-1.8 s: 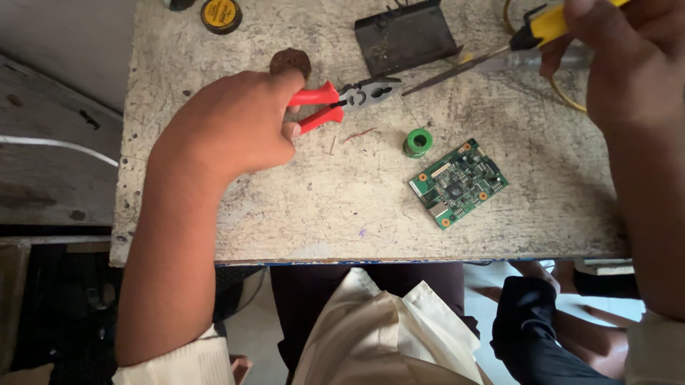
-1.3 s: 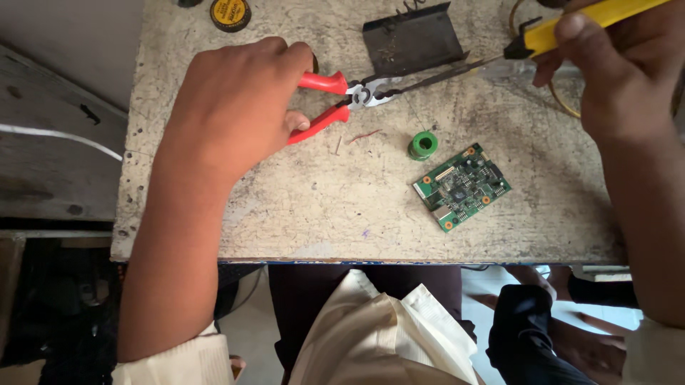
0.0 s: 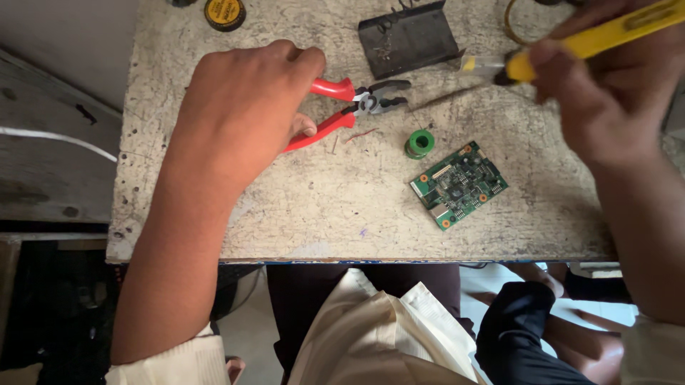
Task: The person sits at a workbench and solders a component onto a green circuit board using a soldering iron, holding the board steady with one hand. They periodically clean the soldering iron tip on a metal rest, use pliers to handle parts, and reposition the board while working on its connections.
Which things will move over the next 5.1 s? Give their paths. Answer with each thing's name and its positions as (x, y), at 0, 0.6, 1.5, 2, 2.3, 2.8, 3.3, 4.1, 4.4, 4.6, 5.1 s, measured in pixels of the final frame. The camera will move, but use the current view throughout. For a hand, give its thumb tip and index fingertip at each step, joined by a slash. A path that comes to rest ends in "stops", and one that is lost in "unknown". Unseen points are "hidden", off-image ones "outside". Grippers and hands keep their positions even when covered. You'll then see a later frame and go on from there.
yellow soldering iron: (517, 68) (488, 75) (497, 72) (504, 57) (500, 57) (532, 53) (510, 60) (513, 53) (516, 51) (536, 48) (514, 46)
left hand: (311, 125)/(300, 69) (311, 127)/(300, 72) (311, 131)/(306, 71) (312, 133)/(307, 68) (311, 133)/(308, 64) (316, 136)/(311, 76) stops
right hand: (549, 52)/(556, 45) (520, 70)/(543, 48) (535, 58)/(545, 44) (540, 44)/(533, 46) (540, 36)/(535, 43) (557, 21)/(553, 34) (548, 39)/(544, 46) (549, 23)/(547, 35) (556, 26)/(547, 35) (570, 12)/(568, 26) (544, 16)/(540, 27)

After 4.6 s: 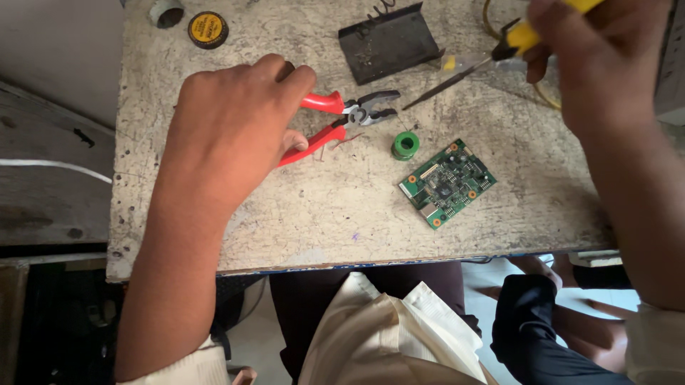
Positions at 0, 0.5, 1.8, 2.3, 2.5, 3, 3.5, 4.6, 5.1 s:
red-handled pliers: (338, 118) (338, 117) (323, 113) (312, 114) (314, 111) (315, 111) (316, 113) (320, 117) (311, 116)
yellow soldering iron: (514, 41) (492, 40) (457, 103) (487, 167) (484, 159) (485, 160) (484, 158) outside outside
left hand: (303, 143)/(292, 81) (303, 144)/(291, 86) (310, 133)/(292, 91) (316, 122)/(304, 86) (313, 118)/(304, 79) (313, 120)/(304, 79) (310, 126)/(300, 83) (308, 158)/(289, 99) (382, 184)/(386, 136)
right hand: (543, 3)/(543, 17) (519, 9)/(517, 20) (440, 127)/(438, 132) (463, 151)/(466, 170) (464, 146)/(466, 163) (460, 142)/(463, 171) (444, 140)/(456, 172) outside (600, 4)/outside

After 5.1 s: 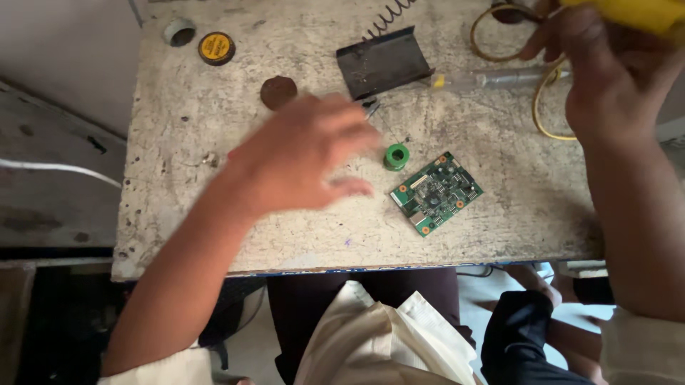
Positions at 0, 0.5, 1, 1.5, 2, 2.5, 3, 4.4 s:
yellow soldering iron: (610, 9) (483, 53) (485, 68) (541, 85) (575, 164) (550, 199) (520, 224) (506, 159)
green circuit board: (437, 194) (447, 196) (410, 156) (415, 150) (438, 154) (431, 160) (409, 158) (425, 160)
left hand: (375, 193)/(379, 147) (422, 226)/(431, 208) (395, 150)/(414, 138) (407, 180)/(409, 141) (396, 175)/(428, 174) (407, 176)/(423, 176) (402, 185)/(418, 181) (408, 170)/(416, 156)
right hand: (574, 29)/(572, 21) (460, 111)/(467, 89) (462, 148)/(495, 85) (476, 152)/(535, 100) (484, 189)/(508, 197) (470, 220)/(510, 219) (442, 232)/(480, 241) (441, 185)/(485, 195)

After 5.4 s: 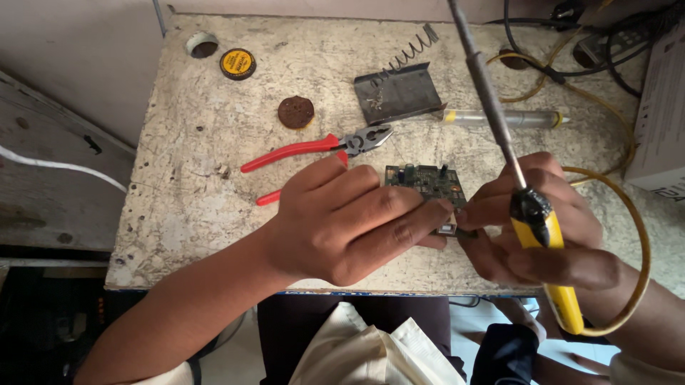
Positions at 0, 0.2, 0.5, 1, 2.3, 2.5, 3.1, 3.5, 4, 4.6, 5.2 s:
yellow soldering iron: (534, 218) (539, 217) (546, 211) (549, 208) (545, 165) (551, 165) (545, 160) (540, 162) (549, 158) (612, 109) (449, 129)
green circuit board: (428, 192) (430, 193) (429, 193) (427, 192) (446, 214) (439, 208) (429, 203) (426, 204) (427, 200) (400, 155) (331, 144)
left hand: (434, 236)/(450, 202) (433, 237)/(452, 204) (435, 235)/(451, 202) (445, 240)/(455, 202) (439, 221)/(460, 189) (431, 218)/(449, 179) (428, 211)/(422, 176) (427, 209)/(423, 178) (429, 219)/(432, 182) (391, 159)/(402, 126) (333, 136)/(335, 125)
right hand: (443, 222)/(528, 250) (445, 225)/(532, 248) (448, 218)/(540, 244) (456, 209)/(540, 239) (487, 230)/(519, 207) (493, 237)/(518, 208) (479, 215)/(527, 190) (467, 222)/(528, 191) (477, 210)/(539, 182) (516, 150)/(591, 102) (414, 206)/(431, 158)

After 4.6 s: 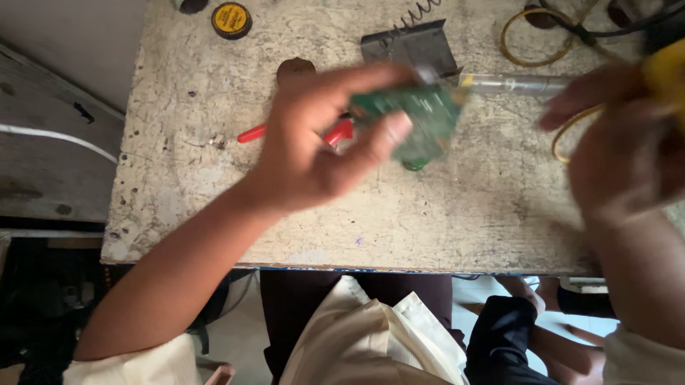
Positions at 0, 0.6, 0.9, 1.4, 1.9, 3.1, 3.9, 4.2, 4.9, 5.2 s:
yellow soldering iron: (664, 66) (467, 92) (457, 97) (509, 80) (499, 55) (490, 74) (513, 73) (534, 61) (468, 94) (455, 113)
green circuit board: (412, 121) (335, 110) (349, 151) (365, 173) stops
green solder wire spool: (414, 164) (414, 164) (414, 164) (437, 133) (435, 136) (427, 135) (452, 134) (463, 120) (442, 149) (431, 156)
left hand: (402, 126)/(415, 88) (337, 101)/(339, 88) (357, 137)/(370, 107) (397, 135)/(392, 112) (417, 141)/(417, 118) (395, 117)/(398, 108) (381, 86)/(375, 86) (381, 93)/(379, 91) (405, 103)/(394, 97) (406, 104)/(391, 100)
right hand: (542, 116)/(639, 58) (424, 178)/(446, 125) (427, 170)/(447, 141) (426, 137)/(480, 87) (426, 142)/(496, 83) (427, 148)/(483, 107) (441, 142)/(495, 111) (446, 129)/(502, 102) (433, 177)/(447, 139) (439, 170)/(449, 145)

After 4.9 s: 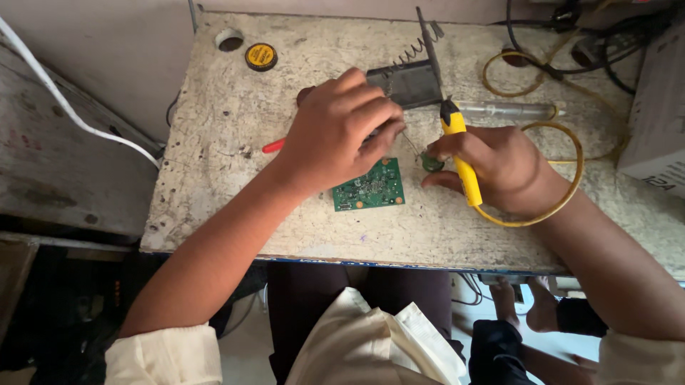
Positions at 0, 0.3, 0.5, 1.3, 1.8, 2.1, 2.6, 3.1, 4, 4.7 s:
yellow soldering iron: (453, 118) (443, 133) (444, 138) (528, 93) (592, 33) (614, 38) (609, 42) (596, 51) (587, 56) (566, 59)
green circuit board: (367, 185) (367, 185) (367, 185) (376, 188) (374, 158) (373, 138) (376, 116) (376, 133) (381, 152) (370, 127)
left hand: (401, 124)/(393, 119) (402, 125)/(390, 122) (398, 139)/(374, 137) (372, 221)/(380, 155) (367, 189)/(382, 119) (394, 158)/(384, 125) (388, 123)/(380, 106) (385, 141)/(367, 128) (385, 165)/(366, 156) (381, 134)/(361, 124)
right hand: (427, 187)/(437, 153) (432, 182)/(439, 159) (435, 179)/(438, 158) (524, 112)/(522, 100) (650, 62)/(608, 71) (646, 67)/(606, 76) (651, 58)/(610, 63) (641, 59)/(606, 57) (634, 60)/(607, 50) (608, 52)/(598, 45)

